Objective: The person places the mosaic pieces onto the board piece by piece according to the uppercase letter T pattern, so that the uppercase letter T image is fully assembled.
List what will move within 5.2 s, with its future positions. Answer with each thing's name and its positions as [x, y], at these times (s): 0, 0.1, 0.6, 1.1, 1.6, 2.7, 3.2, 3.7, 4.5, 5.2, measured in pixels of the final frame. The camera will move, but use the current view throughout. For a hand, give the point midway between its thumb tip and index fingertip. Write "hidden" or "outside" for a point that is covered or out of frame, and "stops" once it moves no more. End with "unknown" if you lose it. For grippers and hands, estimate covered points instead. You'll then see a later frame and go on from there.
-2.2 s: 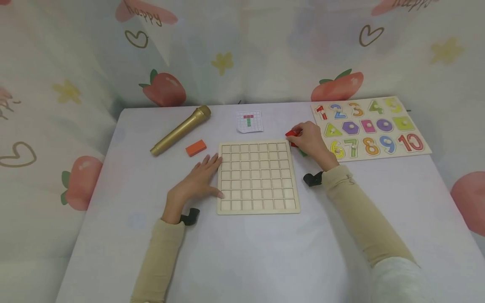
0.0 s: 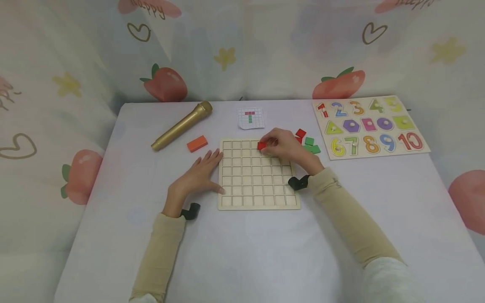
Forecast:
red square tile: [261, 146] [259, 147] [249, 151] stops
red square tile: [301, 133] [301, 133] [301, 133] [301, 133] [301, 133] [301, 133] [300, 132] [300, 132] [295, 131] [278, 141]
right hand: [270, 147] [267, 149] [257, 152] [254, 153] [259, 151] [304, 132] [309, 132] [308, 133] [303, 133] [285, 143]

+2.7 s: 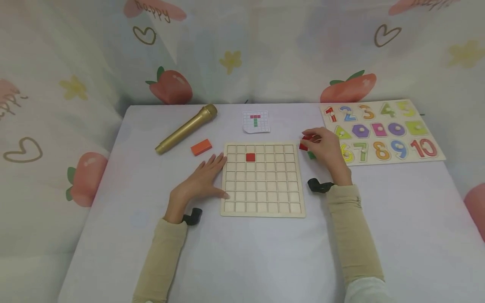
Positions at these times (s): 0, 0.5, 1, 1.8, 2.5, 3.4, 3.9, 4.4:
red square tile: [307, 137] [307, 137] [307, 137] [301, 135] [284, 146] [263, 155] [260, 156] [259, 156]
right hand: [310, 137] [316, 137] [315, 138] [309, 137] [291, 148] [270, 156] stops

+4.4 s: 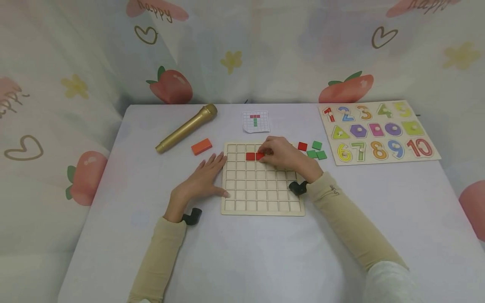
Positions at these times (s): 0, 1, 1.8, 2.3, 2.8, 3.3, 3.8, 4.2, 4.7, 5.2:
red square tile: [302, 146] [302, 146] [303, 146] [301, 145] [291, 147] [279, 151] [272, 155] stops
right hand: [267, 157] [299, 149] [311, 147] [310, 147] [300, 149] [288, 152] [280, 156] [278, 157] [277, 157] [282, 155]

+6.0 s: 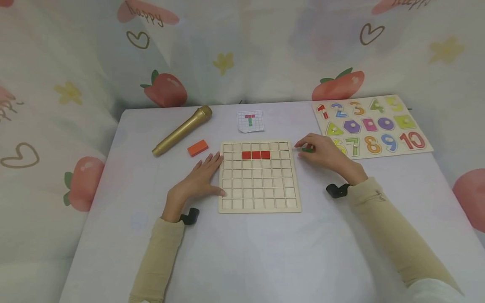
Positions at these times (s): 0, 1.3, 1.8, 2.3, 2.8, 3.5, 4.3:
green square tile: [307, 150] [302, 151] [294, 152] [283, 154] [273, 157] [260, 161] [256, 163]
right hand: [306, 151] [311, 151] [303, 152] [292, 155] [281, 158] [268, 163] [264, 164]

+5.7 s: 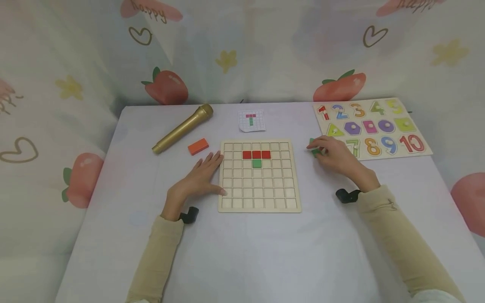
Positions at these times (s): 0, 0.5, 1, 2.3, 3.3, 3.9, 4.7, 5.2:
green square tile: [316, 151] [316, 152] [312, 152] [284, 159] [264, 168] [257, 172] stops
right hand: [321, 152] [324, 153] [321, 154] [292, 160] [272, 169] [267, 172] [268, 172] [284, 165]

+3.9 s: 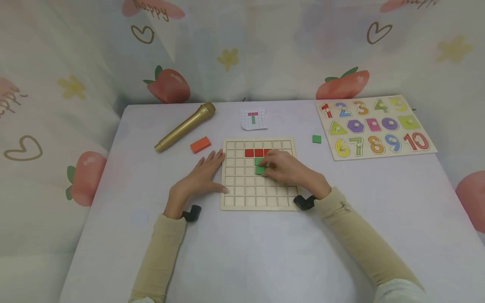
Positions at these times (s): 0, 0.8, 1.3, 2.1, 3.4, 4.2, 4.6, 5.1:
green square tile: [317, 139] [317, 139] [317, 139] [317, 139] [311, 143] [294, 155] [284, 162] [270, 173]
right hand: [269, 171] [271, 171] [287, 164] [317, 141] [320, 144] [302, 154] [292, 163] [278, 175]

